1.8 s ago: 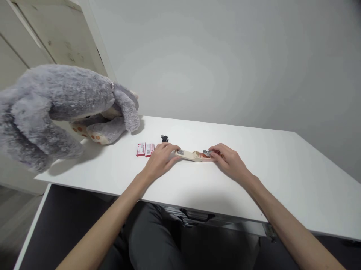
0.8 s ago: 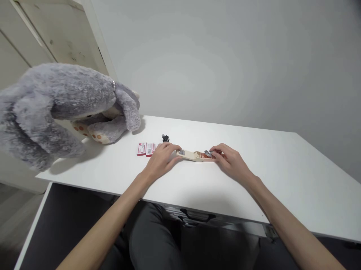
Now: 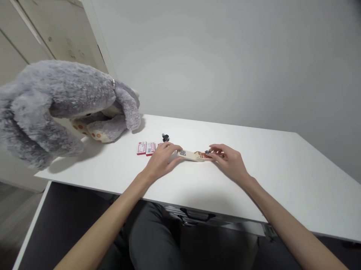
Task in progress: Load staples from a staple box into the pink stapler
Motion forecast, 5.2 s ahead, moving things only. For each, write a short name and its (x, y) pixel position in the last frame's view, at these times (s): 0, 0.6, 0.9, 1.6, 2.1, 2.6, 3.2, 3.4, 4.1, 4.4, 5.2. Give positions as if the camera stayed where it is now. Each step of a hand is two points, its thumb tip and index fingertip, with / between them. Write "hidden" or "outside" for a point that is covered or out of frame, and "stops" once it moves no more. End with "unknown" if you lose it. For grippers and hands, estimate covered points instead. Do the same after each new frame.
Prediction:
pink stapler: (197, 156) (198, 156) (201, 156) (204, 157) (204, 159) (201, 162) (198, 161) (201, 159) (204, 160) (204, 162) (202, 162)
red and white staple box: (142, 149) (142, 149) (142, 149) (142, 149) (142, 149) (142, 149) (142, 149) (142, 149) (142, 149) (142, 149) (152, 154)
red and white staple box: hidden hidden (157, 149) (157, 149) (157, 149) (157, 149) (157, 149) (156, 149) (178, 169) (184, 172) (196, 177)
left hand: (183, 158)/(182, 151) (183, 158)/(183, 151) (183, 160)/(183, 155) (185, 166)/(185, 162) (189, 169)/(188, 164) (189, 171)/(188, 165) (190, 169)/(188, 160) (186, 162)/(184, 153) (177, 175)/(181, 164) (186, 179)/(185, 160) (155, 155)/(151, 143)
right hand: (210, 153)/(209, 150) (209, 159)/(211, 155) (213, 157)/(215, 150) (212, 149)/(213, 149) (208, 155)/(206, 153) (200, 163)/(201, 161) (196, 165)/(193, 157) (199, 164)/(196, 153) (208, 156)/(205, 152) (205, 158)/(203, 151) (203, 161)/(200, 151)

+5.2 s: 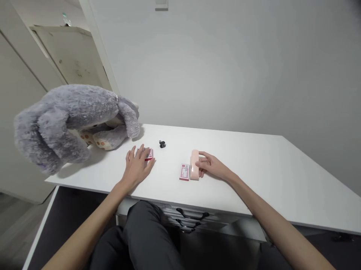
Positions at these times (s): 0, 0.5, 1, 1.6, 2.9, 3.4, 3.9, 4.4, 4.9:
red and white staple box: (150, 159) (156, 162) (167, 165) (177, 175) (188, 168) stops
red and white staple box: (149, 154) (163, 163) (169, 165) (184, 173) (187, 175) (186, 174) (186, 174) hidden hidden
left hand: (153, 159)/(150, 149) (161, 170)/(166, 160) (172, 170)/(173, 158) (189, 185)/(191, 161) (183, 151)/(186, 147) (190, 179)/(186, 155) stops

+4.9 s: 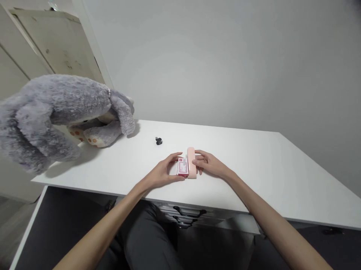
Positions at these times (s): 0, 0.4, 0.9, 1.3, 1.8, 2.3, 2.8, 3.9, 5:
pink stapler: (191, 163) (191, 163) (191, 163) (191, 163) (191, 162) (191, 162) (190, 164) (206, 161) (252, 156)
red and white staple box: (183, 167) (182, 166) (183, 166) (183, 166) (183, 166) (183, 166) (183, 166) (197, 165) (247, 163)
red and white staple box: hidden hidden (182, 175) (182, 175) (182, 175) (182, 175) hidden (198, 173) (246, 170)
red and white staple box: (181, 176) (181, 176) (181, 176) (181, 176) (181, 176) (181, 176) hidden (196, 177) (245, 173)
black binder clips: (159, 141) (159, 141) (160, 142) (170, 149) (182, 155) (182, 156) (182, 156) (189, 157) (237, 155)
left hand: (185, 179)/(182, 154) (184, 180)/(181, 153) (166, 151)/(162, 139) (169, 155)/(173, 147) (174, 164)/(184, 150) (169, 161)/(176, 147) (143, 156)/(146, 147) (139, 155)/(142, 146) (141, 154)/(143, 146)
right hand: (192, 162)/(189, 154) (192, 162)/(188, 154) (192, 162)/(189, 154) (191, 161)/(188, 154) (191, 161)/(188, 154) (193, 159)/(191, 154) (157, 188)/(151, 184) (170, 158)/(178, 149) (213, 153)/(219, 147)

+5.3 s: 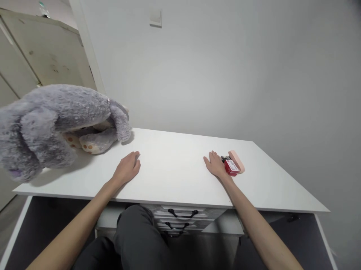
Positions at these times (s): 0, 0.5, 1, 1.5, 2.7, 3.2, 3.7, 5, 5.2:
left hand: (139, 160)/(140, 154) (139, 161)/(140, 154) (140, 161)/(141, 154) (141, 161)/(142, 155) (155, 159)/(150, 151) stops
right hand: (205, 158)/(210, 153) (205, 159)/(209, 154) (200, 162)/(203, 154) (191, 163)/(194, 155) unknown

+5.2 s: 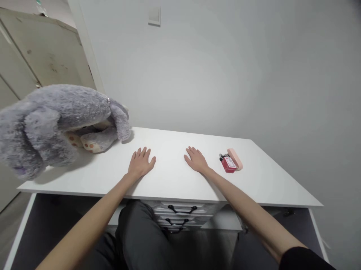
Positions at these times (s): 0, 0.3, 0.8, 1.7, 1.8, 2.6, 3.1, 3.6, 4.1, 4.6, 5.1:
pink stapler: (235, 158) (235, 158) (235, 158) (234, 159) (234, 159) (199, 159) stops
red and white staple box: (230, 162) (230, 162) (230, 162) (230, 162) (230, 162) (194, 168) (192, 167) (192, 168) (192, 167) (176, 164) (157, 156)
red and white staple box: (229, 168) (229, 168) (229, 168) (229, 168) (229, 168) (194, 174) (192, 175) (192, 174) (194, 173) (177, 170) (156, 159)
red and white staple box: (228, 171) (228, 171) (228, 171) (228, 171) (228, 171) (194, 178) (192, 178) (193, 178) (193, 176) (177, 173) (153, 163)
black binder clips: (222, 157) (222, 157) (222, 157) (222, 157) (222, 157) (190, 160) stops
left hand: (154, 158)/(149, 150) (154, 158)/(149, 151) (154, 163)/(149, 154) (155, 169)/(151, 160) (155, 169)/(151, 160) (155, 169)/(151, 160) (155, 169)/(151, 160) (166, 170)/(166, 169) (194, 181)/(188, 164) (177, 173)/(168, 160) (158, 165)/(151, 157)

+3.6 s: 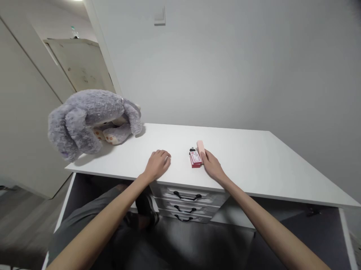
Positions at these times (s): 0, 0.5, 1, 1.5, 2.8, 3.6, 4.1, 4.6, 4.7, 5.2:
pink stapler: (201, 151) (201, 150) (201, 151) (200, 151) (200, 153) (196, 151) (180, 142) (183, 144) (183, 146) (183, 148)
red and white staple box: (195, 157) (195, 157) (180, 154) (163, 146) (167, 147) (167, 144) (162, 143) (160, 142) stops
red and white staple box: (195, 164) (195, 162) (179, 158) (160, 148) (152, 135) stops
red and white staple box: (195, 167) (196, 165) (180, 161) (158, 152) (152, 151) stops
black binder clips: (192, 150) (192, 150) (192, 150) (192, 150) (192, 150) (192, 150) (173, 146) (165, 140) stops
left hand: (170, 159)/(171, 158) (196, 169)/(190, 153) (179, 161)/(172, 150) (162, 154)/(157, 147) (157, 154)/(151, 147) (166, 157)/(168, 148) (172, 158)/(179, 151) (171, 147)/(172, 141) (173, 147)/(175, 142) (179, 150)/(177, 150)
right hand: (202, 152)/(198, 151) (201, 150)/(197, 150) (201, 151)/(198, 149) (201, 152)/(199, 150) (201, 153)/(199, 152) (196, 150)/(193, 150) (183, 141)/(183, 139) (185, 146)/(183, 143) (186, 148)/(184, 144) (180, 146)/(181, 145)

